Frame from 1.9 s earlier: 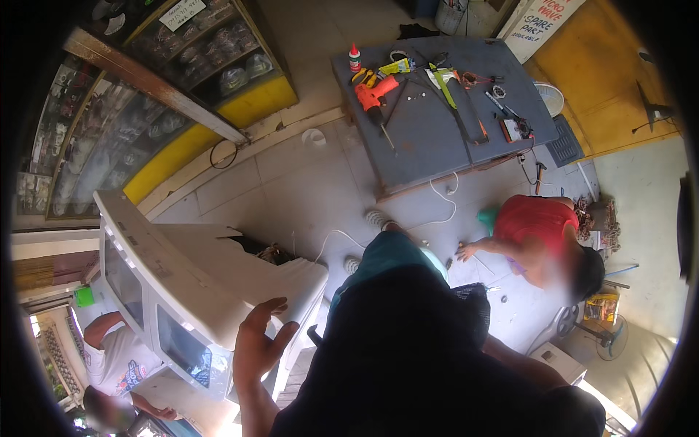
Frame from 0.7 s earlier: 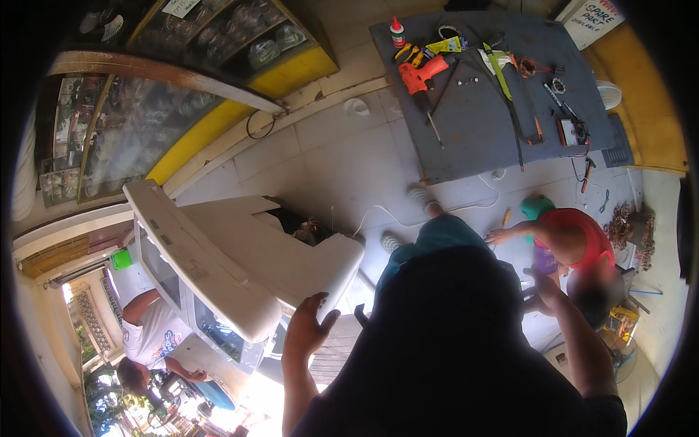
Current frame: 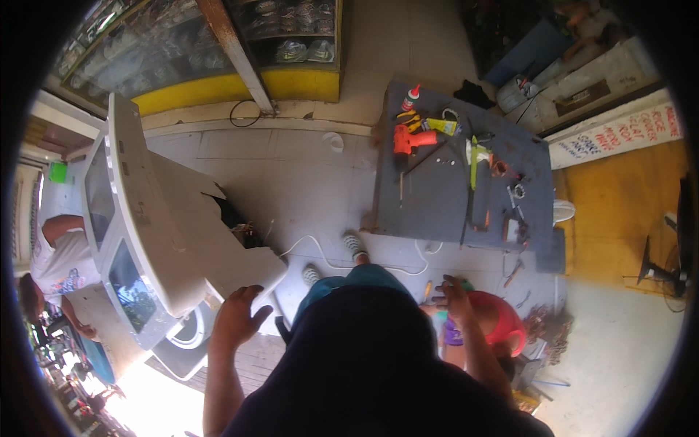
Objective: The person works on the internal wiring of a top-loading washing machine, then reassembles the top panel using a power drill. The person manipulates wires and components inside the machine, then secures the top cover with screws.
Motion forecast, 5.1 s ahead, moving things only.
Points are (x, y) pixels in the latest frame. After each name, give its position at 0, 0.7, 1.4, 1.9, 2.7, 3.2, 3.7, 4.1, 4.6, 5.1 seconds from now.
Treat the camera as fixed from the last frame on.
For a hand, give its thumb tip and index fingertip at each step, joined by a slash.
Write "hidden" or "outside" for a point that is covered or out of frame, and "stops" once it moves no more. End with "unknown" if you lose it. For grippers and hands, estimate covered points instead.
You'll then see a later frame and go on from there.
left hand: (268, 310)/(259, 291) (263, 313)/(253, 294) (259, 285)/(253, 263) (355, 279)/(340, 261) (367, 314)/(345, 308) (359, 321)/(339, 318) (365, 326)/(350, 329) (360, 346)/(347, 350) (345, 347)/(336, 350) (239, 300)/(220, 306)
right hand: (444, 283)/(443, 276) (438, 265)/(440, 253) (445, 300)/(449, 290) (469, 208)/(468, 206) (454, 162)/(452, 149) (452, 140)/(449, 136) (464, 149)/(456, 141) (472, 140)/(465, 130) (495, 139)/(488, 131) (450, 150)/(447, 141)

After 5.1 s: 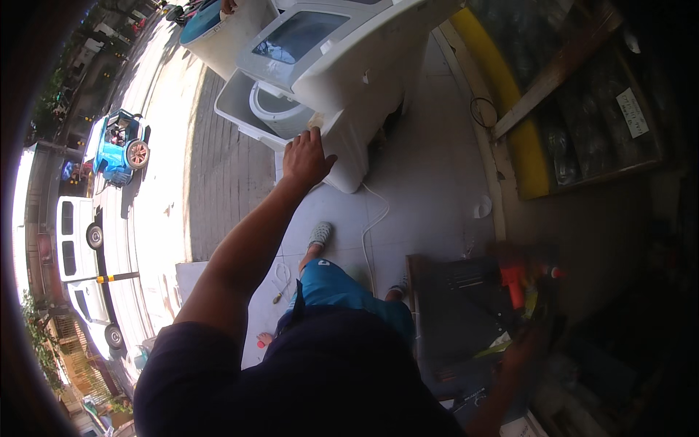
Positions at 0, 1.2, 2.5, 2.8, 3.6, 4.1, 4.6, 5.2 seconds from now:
metal T-handle socket wrench: hidden (434, 198) (349, 186) (350, 186) (342, 173) (340, 168) (347, 172) (328, 184)
left hand: (330, 157)/(317, 136) (256, 178)/(248, 169) (342, 180)/(346, 188) (346, 184)/(344, 184) (336, 202)/(332, 200) (336, 203)/(332, 200) (336, 205)/(332, 202) (324, 207)/(326, 203)
right hand: (525, 333)/(531, 326) (423, 218)/(426, 217) (351, 208)/(353, 197) (354, 192)/(354, 187) (341, 174)/(341, 171) (341, 170)/(341, 168) (341, 172)/(339, 175) (341, 170)/(335, 171)

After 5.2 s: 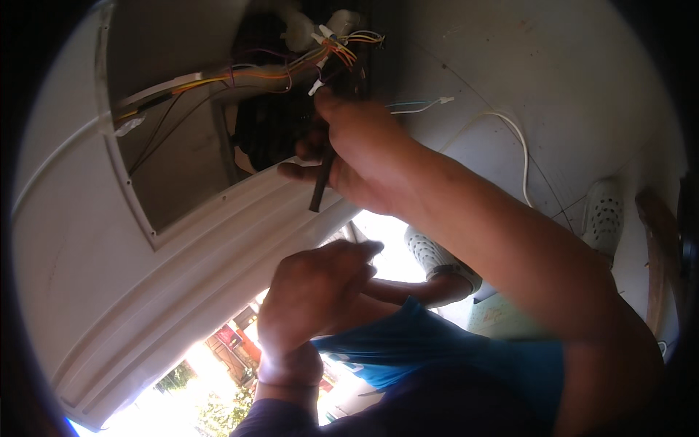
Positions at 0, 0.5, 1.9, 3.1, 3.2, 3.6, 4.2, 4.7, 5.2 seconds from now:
metal T-handle socket wrench: (328, 162) (328, 146) (310, 151) (328, 108) (335, 151) (317, 133) (329, 156) (328, 136) (327, 139)
left hand: (363, 251)/(367, 228) (303, 135)/(312, 125) (309, 130)/(316, 120) (289, 141)/(307, 130) (282, 141)/(306, 130) (283, 137)/(301, 129) (290, 130)/(299, 125) (286, 132)/(294, 126) (284, 136)/(295, 128)
right hand: (318, 92)/(305, 112) (323, 88)/(319, 123) (323, 151)/(329, 115) (329, 148)/(342, 135) (336, 138)/(349, 140) (328, 145)/(336, 138) (316, 163)/(321, 179) (343, 126)/(351, 154) (342, 127)/(337, 163)

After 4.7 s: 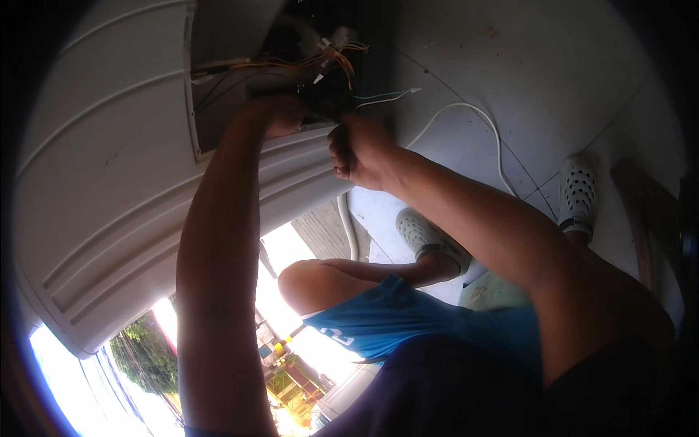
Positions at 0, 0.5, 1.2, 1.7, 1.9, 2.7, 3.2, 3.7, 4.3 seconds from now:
metal T-handle socket wrench: (328, 115) (326, 116) (308, 139) (337, 121) (316, 128) (336, 131) (321, 111) (342, 122) (331, 139)
left hand: (296, 119)/(302, 116) (294, 120)/(302, 116) (296, 118)/(306, 113) (298, 119)/(310, 118) (304, 113)/(314, 111) (318, 136)/(316, 127) (320, 131)/(318, 115) (319, 130)/(314, 120) (319, 134)/(319, 122)
right hand: (339, 107)/(344, 130) (338, 109)/(333, 133) (294, 145)/(300, 119) (347, 148)/(344, 158) (300, 149)/(312, 147) (335, 169)/(337, 169) (317, 114)/(307, 102) (346, 80)/(346, 67) (331, 140)/(323, 125)

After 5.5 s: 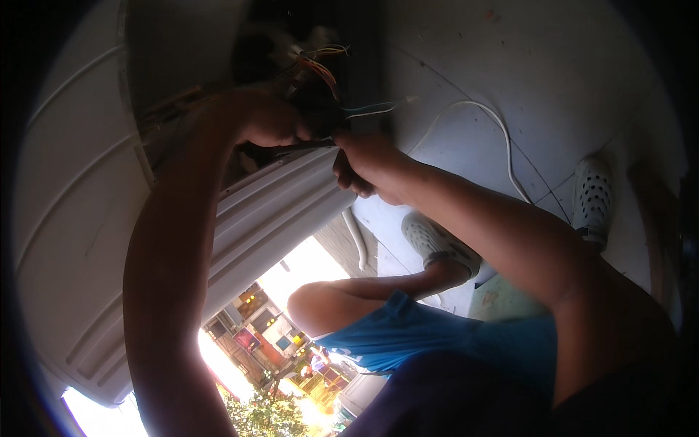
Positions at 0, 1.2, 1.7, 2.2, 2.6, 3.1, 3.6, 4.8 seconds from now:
metal T-handle socket wrench: (317, 143) (324, 135) (303, 153) (316, 147) (314, 148) (305, 144) (314, 145) (291, 148)
left hand: (292, 144)/(304, 141) (279, 142)/(295, 140) (279, 146)/(292, 146) (286, 142)/(292, 143) (283, 145)/(299, 141) (295, 137)/(288, 129) (292, 140)/(276, 129) (293, 132)/(269, 127)
right hand: (327, 138)/(344, 145) (312, 148)/(327, 126) (310, 149)/(328, 133) (310, 146)/(326, 133) (314, 153)/(338, 141) (321, 170)/(316, 137) (334, 150)/(332, 144) (296, 163)/(314, 143)

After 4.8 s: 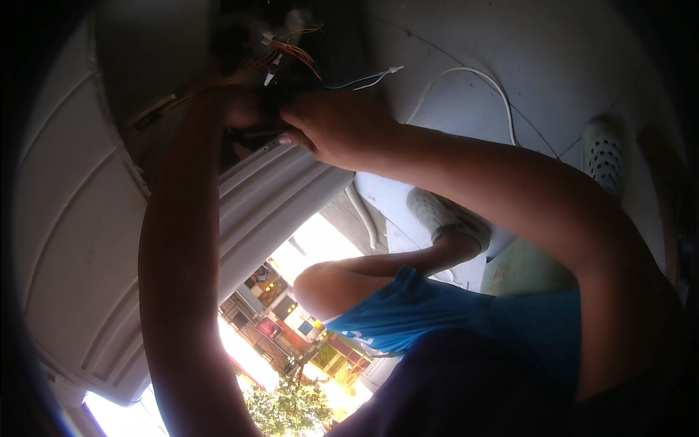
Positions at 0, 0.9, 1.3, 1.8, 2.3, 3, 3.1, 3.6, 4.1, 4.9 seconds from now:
metal T-handle socket wrench: (275, 132) (271, 153) (290, 138) (296, 146) (291, 133) (277, 140) (303, 154) (286, 126) (289, 99) (296, 128)
left hand: (282, 116)/(260, 115) (276, 130)/(251, 117) (272, 128)/(251, 117) (271, 127)/(255, 114) (273, 125)/(263, 104) (270, 128)/(267, 95) (270, 128)/(267, 93) (281, 127)/(267, 103) (280, 126)/(267, 109) (283, 118)/(268, 108)
right hand: (282, 147)/(298, 125) (286, 146)/(298, 127) (300, 122)/(313, 127) (290, 127)/(296, 116) (280, 128)/(308, 136) (282, 134)/(297, 114) (277, 121)/(290, 120) (287, 126)/(301, 123) (300, 117)/(313, 117) (305, 123)/(306, 119)

